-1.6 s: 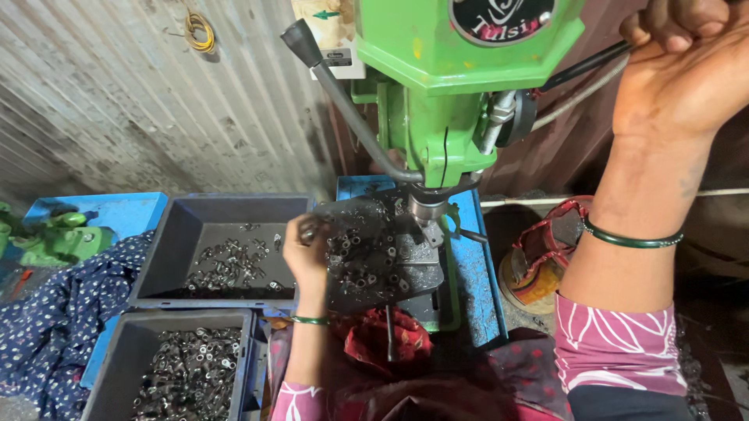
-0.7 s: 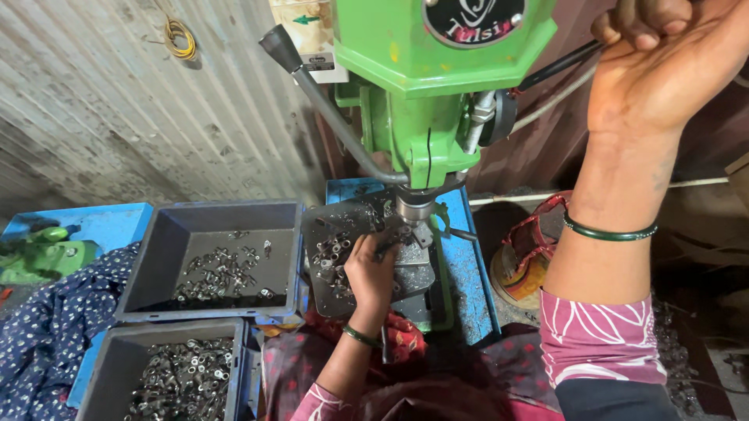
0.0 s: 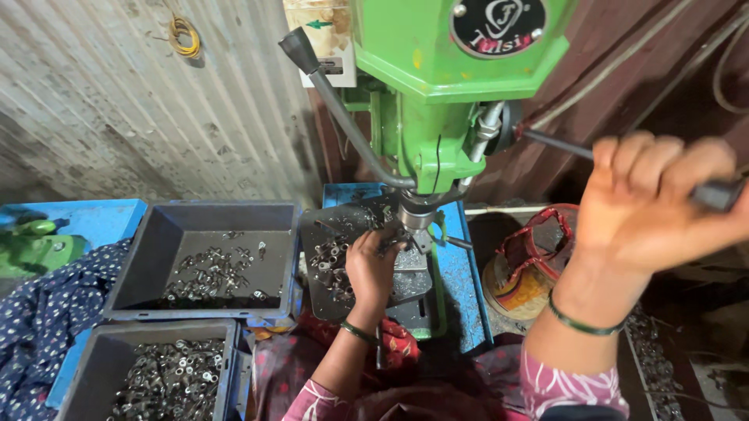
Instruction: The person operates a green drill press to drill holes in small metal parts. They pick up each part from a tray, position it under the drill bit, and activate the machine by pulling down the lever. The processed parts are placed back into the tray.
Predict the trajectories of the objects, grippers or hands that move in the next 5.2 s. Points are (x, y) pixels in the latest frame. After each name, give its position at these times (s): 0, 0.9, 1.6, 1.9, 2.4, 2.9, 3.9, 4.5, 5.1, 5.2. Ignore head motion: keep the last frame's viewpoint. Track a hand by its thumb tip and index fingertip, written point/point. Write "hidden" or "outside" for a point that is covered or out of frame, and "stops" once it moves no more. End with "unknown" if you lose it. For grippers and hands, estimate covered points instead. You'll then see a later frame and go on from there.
black drill press feed lever: (603, 158) (598, 53) (595, 50) (597, 55) (598, 179) (599, 182) (600, 29) (620, 120) (606, 67) (605, 68)
small metal ring part: hidden (382, 233) (396, 241) (401, 239) (402, 235) (402, 235) (402, 235) (402, 235) hidden hidden
left hand: (403, 245)/(390, 234) (384, 237)/(376, 245) (385, 250)/(382, 241) (391, 250)/(385, 244) (386, 256)/(387, 232) (382, 260)/(385, 229) (375, 261)/(371, 235) (389, 250)/(384, 229) (321, 248)/(311, 240) (317, 245)/(308, 238)
right hand: outside/(676, 197) outside/(698, 46) outside/(692, 43) outside/(693, 47) (738, 254)/(648, 233) (741, 261)/(646, 232) outside outside/(693, 130) (719, 22)/(683, 62) (720, 24)/(684, 63)

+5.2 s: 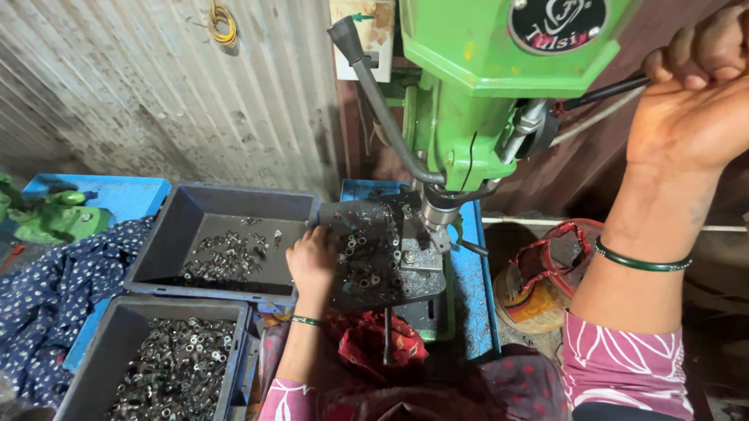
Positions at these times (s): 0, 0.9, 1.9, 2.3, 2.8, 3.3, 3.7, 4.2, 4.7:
black drill press feed lever: (647, 80) (645, 82) (638, 81) (640, 86) (629, 185) (625, 190) (645, 110) (635, 71) (635, 80)
small metal ring part: hidden (344, 237) (410, 236) (417, 235) (421, 238) (421, 238) (421, 238) hidden hidden
left hand: (334, 238)/(325, 230) (352, 237)/(344, 229) (411, 244)/(399, 236) (416, 237)/(400, 230) (394, 237)/(379, 236) (346, 248)/(335, 247) (348, 237)/(338, 230) (403, 239)/(400, 246) (399, 244)/(398, 231)
right hand: outside/(733, 80) outside/(730, 80) outside/(740, 84) outside/(744, 92) outside/(684, 240) outside/(681, 250) outside/(720, 123) outside/(722, 72) outside/(725, 91)

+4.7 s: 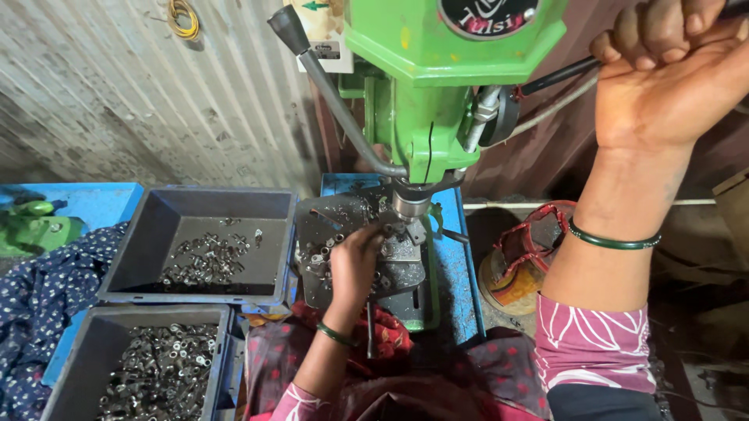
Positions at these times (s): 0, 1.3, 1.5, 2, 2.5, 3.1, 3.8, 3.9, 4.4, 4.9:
black drill press feed lever: (599, 60) (595, 176) (599, 176) (622, 72) (622, 78) (620, 78) (615, 83) (616, 83) (618, 110) (592, 179)
small metal ring part: hidden hidden hidden hidden hidden (365, 229) (393, 230) stops
left hand: (379, 237)/(377, 224) (394, 236)/(386, 220) (395, 236)/(388, 220) (350, 234)/(355, 220) (344, 244)/(331, 229) (367, 236)/(355, 223) (391, 237)/(385, 226) (392, 236)/(386, 225) (389, 234)/(388, 224) (381, 237)/(383, 228)
right hand: outside/(685, 67) (735, 244)/(637, 233) (731, 248)/(639, 234) (716, 59)/(651, 101) (713, 59)/(648, 103) (737, 54)/(656, 99) outside/(672, 102) outside/(674, 101) outside/(679, 144) (719, 249)/(639, 233)

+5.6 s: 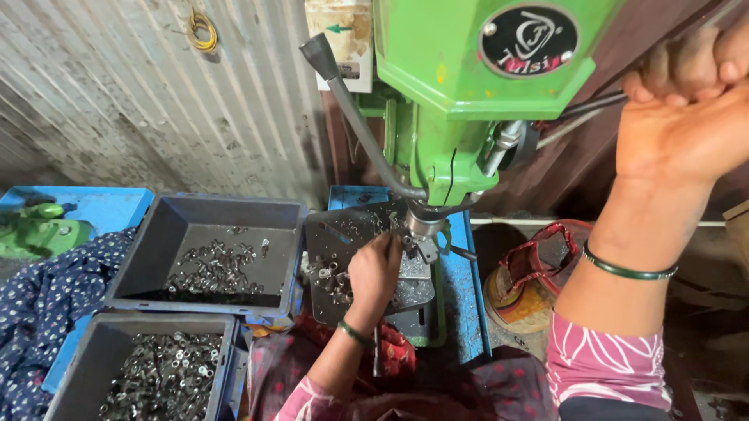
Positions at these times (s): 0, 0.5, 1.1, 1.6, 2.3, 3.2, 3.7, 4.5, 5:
black drill press feed lever: (627, 96) (628, 95) (627, 149) (611, 202) (617, 73) (616, 73) (609, 82) (615, 96) (607, 200)
small metal ring part: hidden hidden hidden hidden hidden hidden (393, 250) (402, 246) (405, 241)
left hand: (397, 237)/(392, 240) (393, 253)/(388, 243) (402, 268)/(396, 236) (394, 265)/(394, 239) (375, 253)/(370, 243) (379, 237)/(374, 227) (385, 263)/(383, 250) (401, 254)/(390, 247) (387, 264)/(374, 244)
right hand: outside/(701, 100) outside/(698, 96) outside/(676, 193) (743, 298)/(660, 262) outside/(708, 59) outside/(706, 46) outside/(710, 56) outside/(701, 93) (748, 287)/(654, 254)

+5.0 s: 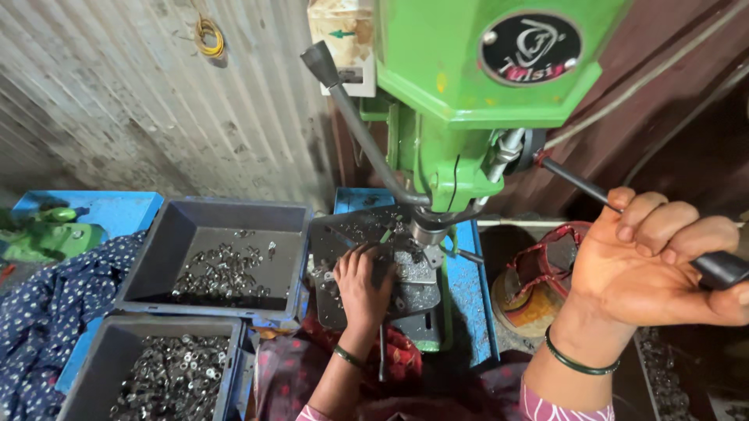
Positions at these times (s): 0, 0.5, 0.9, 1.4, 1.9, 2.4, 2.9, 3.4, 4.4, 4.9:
black drill press feed lever: (617, 203) (633, 106) (631, 86) (626, 91) (633, 136) (632, 139) (619, 182) (621, 198) (651, 217) (677, 163)
small metal ring part: hidden (390, 236) (400, 248) (414, 247) stops
left hand: (392, 267)/(379, 248) (392, 242)/(387, 243) (395, 255)/(394, 247) (410, 259)/(402, 252) (407, 253)/(404, 244) (403, 256)/(402, 245) (402, 253)/(402, 243) (404, 252)/(404, 242) (404, 253)/(404, 242) (411, 252)/(409, 241)
right hand: outside/(665, 259) outside/(740, 94) outside/(740, 56) outside/(724, 78) outside/(727, 165) outside/(730, 168) outside/(691, 234) outside/(668, 257) outside/(680, 280) outside/(707, 207)

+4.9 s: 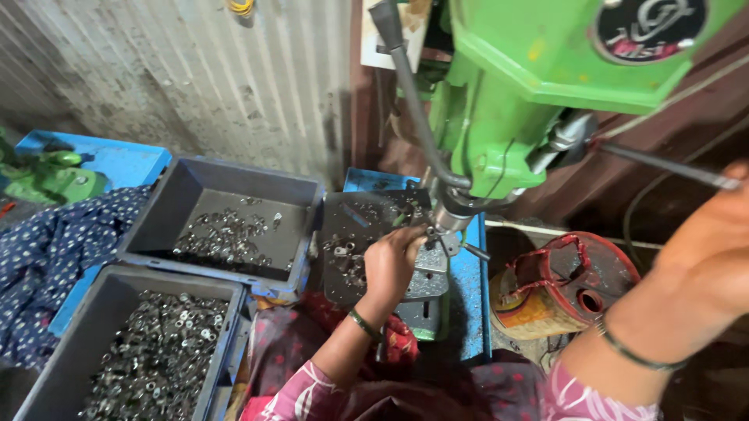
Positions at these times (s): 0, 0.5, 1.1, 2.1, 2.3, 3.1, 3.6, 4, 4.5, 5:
black drill press feed lever: (716, 180) (698, 136) (711, 146) (718, 147) (720, 146) (726, 120) (670, 230) (673, 231) (733, 108) (712, 123)
small metal ring part: hidden hidden (321, 233) (422, 234) (423, 237) (429, 235) (428, 237) (428, 237) hidden hidden
left hand: (422, 240)/(422, 228) (326, 241)/(312, 220) (313, 231)/(329, 232) (418, 242)/(410, 234) (420, 245)/(411, 238) (431, 246)/(418, 230) (403, 244)/(396, 236) (382, 236)/(375, 227) (419, 234)/(413, 235) (409, 241)/(406, 232)
right hand: outside/(740, 228) outside/(737, 155) outside outside outside outside outside/(692, 292) outside/(697, 293) outside outside

